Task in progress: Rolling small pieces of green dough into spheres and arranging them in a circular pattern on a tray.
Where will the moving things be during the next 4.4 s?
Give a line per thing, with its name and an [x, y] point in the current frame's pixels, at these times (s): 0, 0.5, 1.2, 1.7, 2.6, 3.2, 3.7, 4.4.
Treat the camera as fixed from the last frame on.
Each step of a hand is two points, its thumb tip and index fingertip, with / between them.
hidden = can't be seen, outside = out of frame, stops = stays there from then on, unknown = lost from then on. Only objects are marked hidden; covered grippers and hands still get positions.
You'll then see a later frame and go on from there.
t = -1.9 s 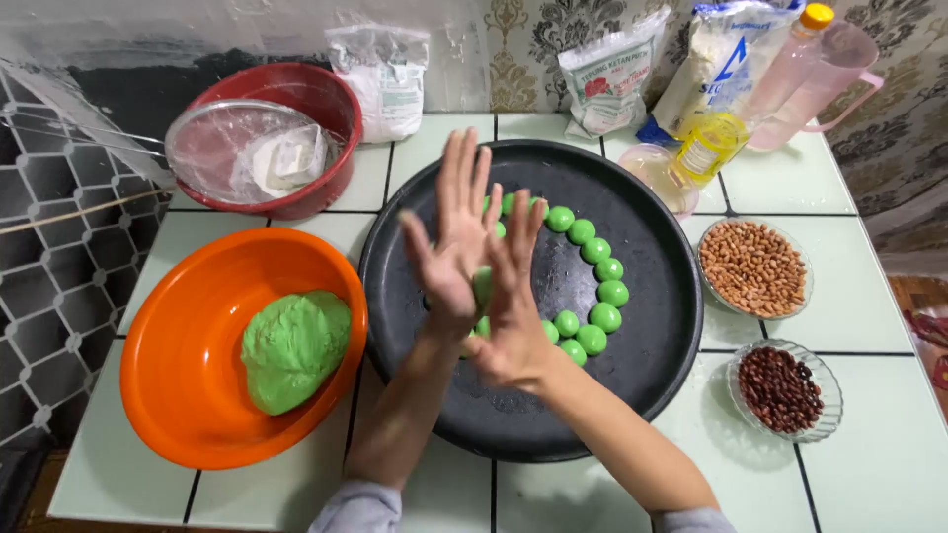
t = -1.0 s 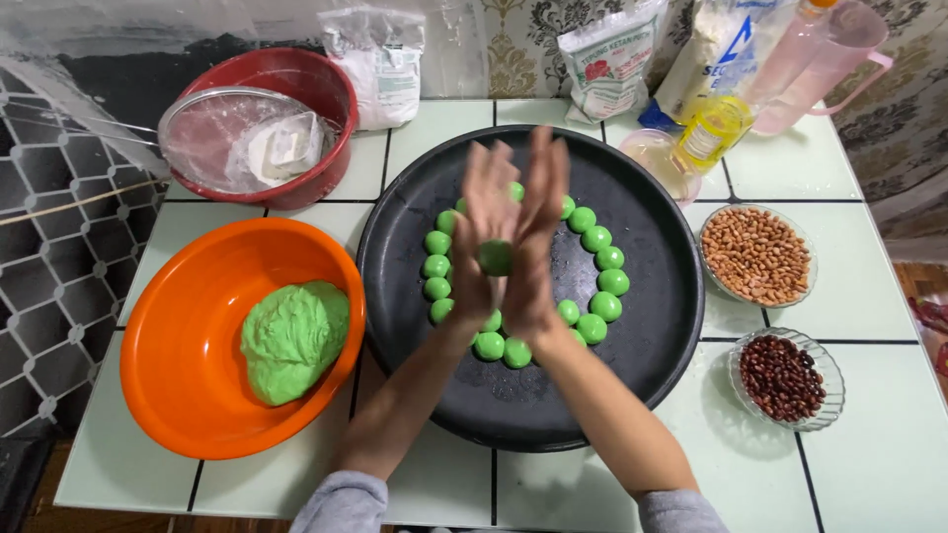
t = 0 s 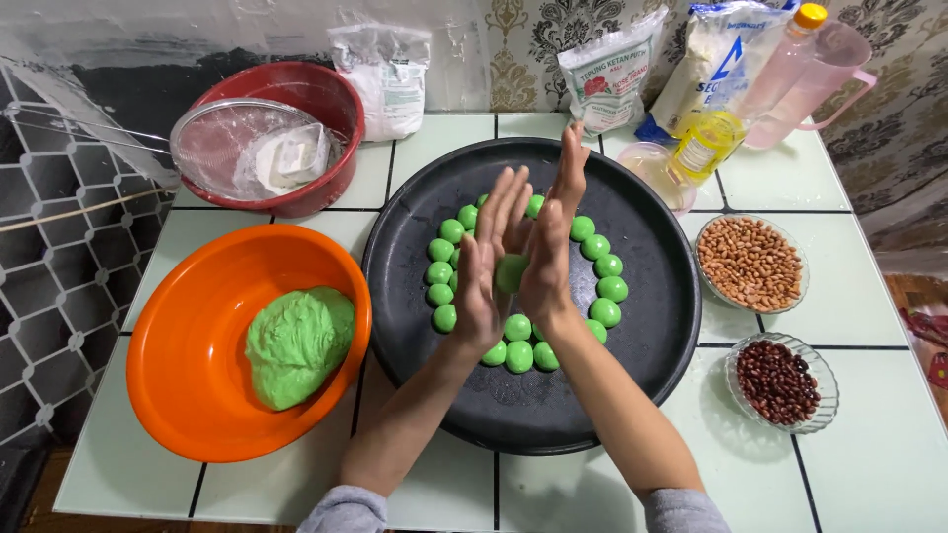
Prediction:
green dough ball: [511, 272] [513, 284] [493, 285] [509, 281] [516, 290] [511, 305] hidden hidden
left hand: [430, 230]/[475, 142] [469, 253]/[509, 176] [442, 223]/[473, 150] [480, 242]/[514, 208] [487, 276]/[514, 191] [482, 329]/[520, 177] [612, 400]/[639, 284] [637, 459]/[679, 347]
right hand: [555, 210]/[572, 135] [549, 238]/[562, 156] [520, 262]/[538, 177] [549, 235]/[572, 146] [583, 244]/[588, 158] [542, 255]/[534, 198] [604, 208]/[533, 205] [573, 240]/[509, 218]

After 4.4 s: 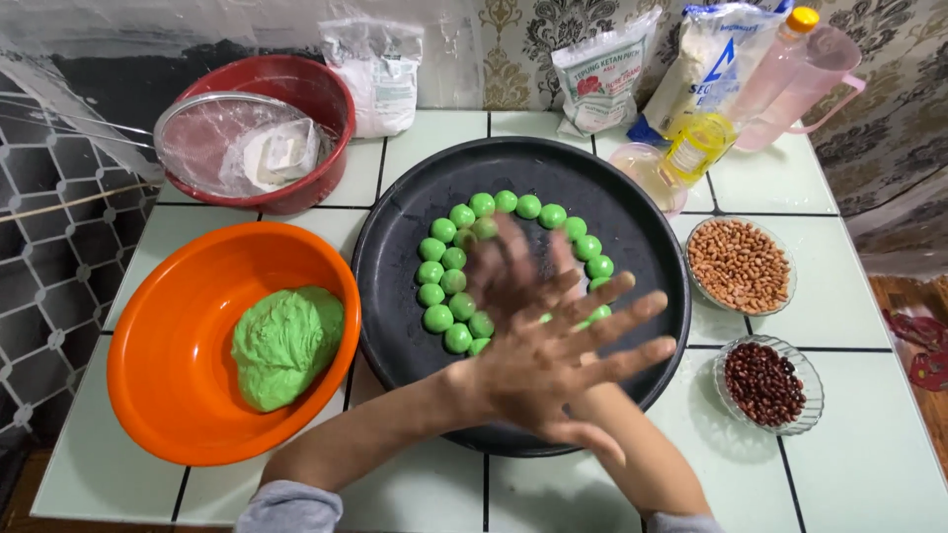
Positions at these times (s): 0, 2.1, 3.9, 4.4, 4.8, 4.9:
green dough ball: hidden [512, 300] hidden [470, 297] [457, 292] [457, 292]
left hand: [626, 460]/[669, 349] [440, 300]/[494, 204] [430, 242]/[506, 204] [374, 234]/[463, 183] [375, 223]/[446, 172] [378, 221]/[444, 168]
right hand: [565, 240]/[501, 217] [571, 252]/[598, 164] [443, 284]/[486, 192] [425, 304]/[454, 215] [421, 311]/[450, 222] [407, 337]/[426, 246]

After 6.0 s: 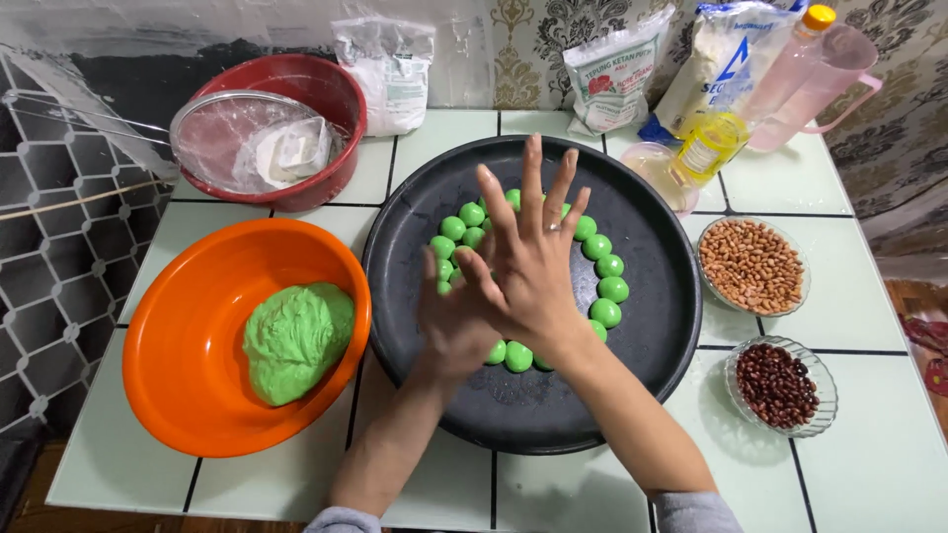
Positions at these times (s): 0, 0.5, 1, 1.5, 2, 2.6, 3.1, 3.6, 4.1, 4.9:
green dough ball: hidden hidden [483, 295] [492, 265] [517, 266] [591, 275] [582, 293] stops
left hand: [430, 250]/[495, 220] [401, 231]/[475, 187] [416, 222]/[484, 177] [438, 228]/[494, 208] [458, 228]/[508, 189] [467, 224]/[493, 191] [427, 212]/[452, 188] [425, 207]/[447, 185] [417, 206]/[438, 185] [407, 201]/[428, 182]
right hand: [452, 257]/[474, 176] [461, 267]/[488, 184] [454, 300]/[469, 220] [549, 239]/[543, 210] [520, 295]/[529, 243] [584, 293]/[583, 254] [591, 309]/[573, 279] [589, 309]/[570, 284] [604, 285]/[597, 263] [585, 306]/[582, 286]

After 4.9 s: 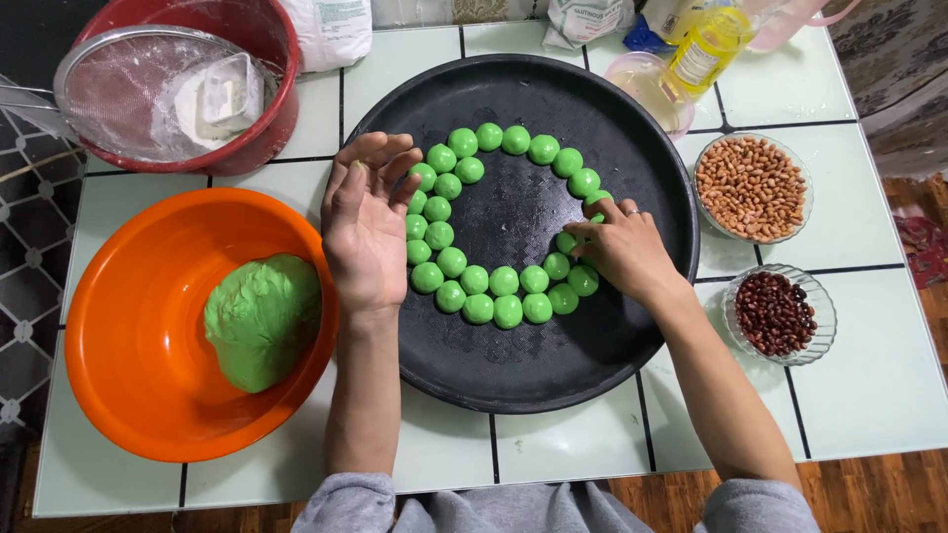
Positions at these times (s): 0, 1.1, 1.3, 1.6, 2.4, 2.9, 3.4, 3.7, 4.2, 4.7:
left hand: [354, 170]/[378, 140] [433, 201]/[426, 197] [488, 211]/[496, 216] [494, 236]/[480, 238] [459, 296]/[462, 291] [558, 281]/[568, 255] [505, 191]/[506, 156] [420, 230]/[415, 217] [235, 311]/[251, 285] [262, 315]/[267, 311]
right hand: [574, 254]/[570, 232] [575, 233]/[571, 242] [532, 250]/[527, 274] [507, 269]/[504, 279] [619, 125]/[618, 121] [634, 82]/[641, 96] [561, 145]/[519, 151] [451, 219]/[422, 204] [286, 275]/[259, 281] [276, 283]/[249, 260]

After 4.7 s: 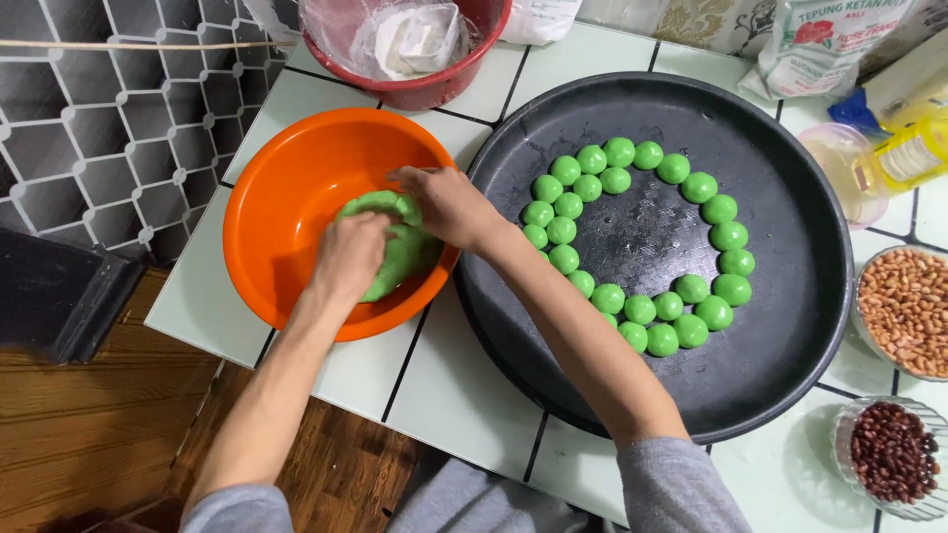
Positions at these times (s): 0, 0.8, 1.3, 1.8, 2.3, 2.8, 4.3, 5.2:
small piece of green dough: hidden hidden hidden hidden [373, 217] [349, 208] [376, 118] [695, 226]
large lump of green dough: [388, 246] [387, 246] [383, 258] [378, 261] [376, 267] [374, 261] [398, 256] [398, 256]
left hand: [384, 236]/[388, 234] [382, 247]/[392, 233] [370, 220]/[381, 224] [372, 254]/[378, 239] [357, 214]/[367, 214] [318, 232]/[327, 193] [293, 154]/[366, 84] [669, 332]/[659, 192]
right hand: [409, 213]/[396, 184] [416, 206]/[404, 176] [423, 206]/[400, 190] [405, 262]/[380, 190] [365, 240]/[351, 183] [378, 226]/[358, 176] [418, 150]/[441, 79] [761, 267]/[746, 162]

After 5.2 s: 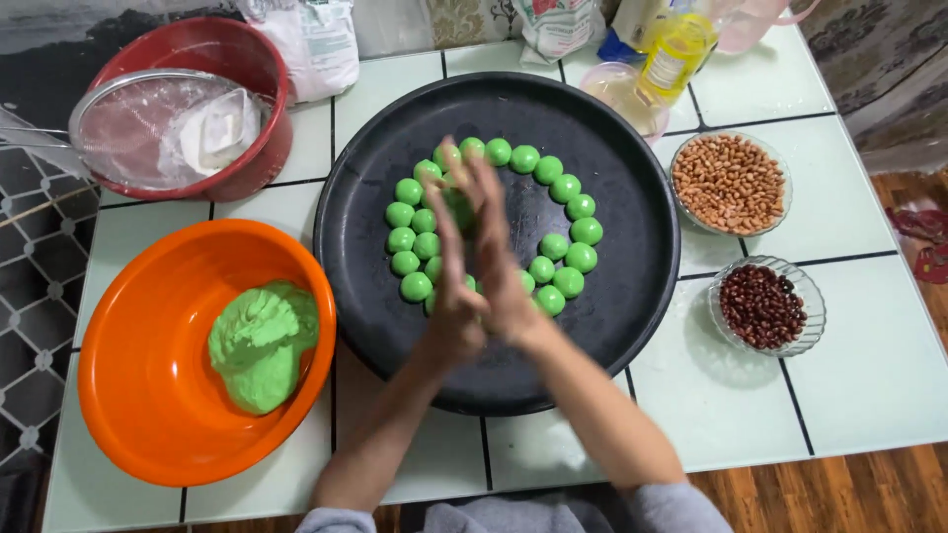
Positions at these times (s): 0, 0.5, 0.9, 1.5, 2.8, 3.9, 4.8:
small piece of green dough: [458, 209] [462, 203] [457, 205] [475, 225] [543, 171] [462, 211] [451, 187]
left hand: [475, 308]/[434, 190] [483, 306]/[461, 211] [375, 214]/[453, 156] [489, 229]/[480, 202] [310, 346]/[281, 303] [418, 172]/[452, 188] [438, 191]/[436, 158]
right hand: [500, 223]/[479, 139] [524, 227]/[497, 125] [460, 257]/[481, 162] [490, 229]/[499, 160] [553, 191]/[570, 135] [524, 204]/[508, 155] [667, 182]/[567, 119]

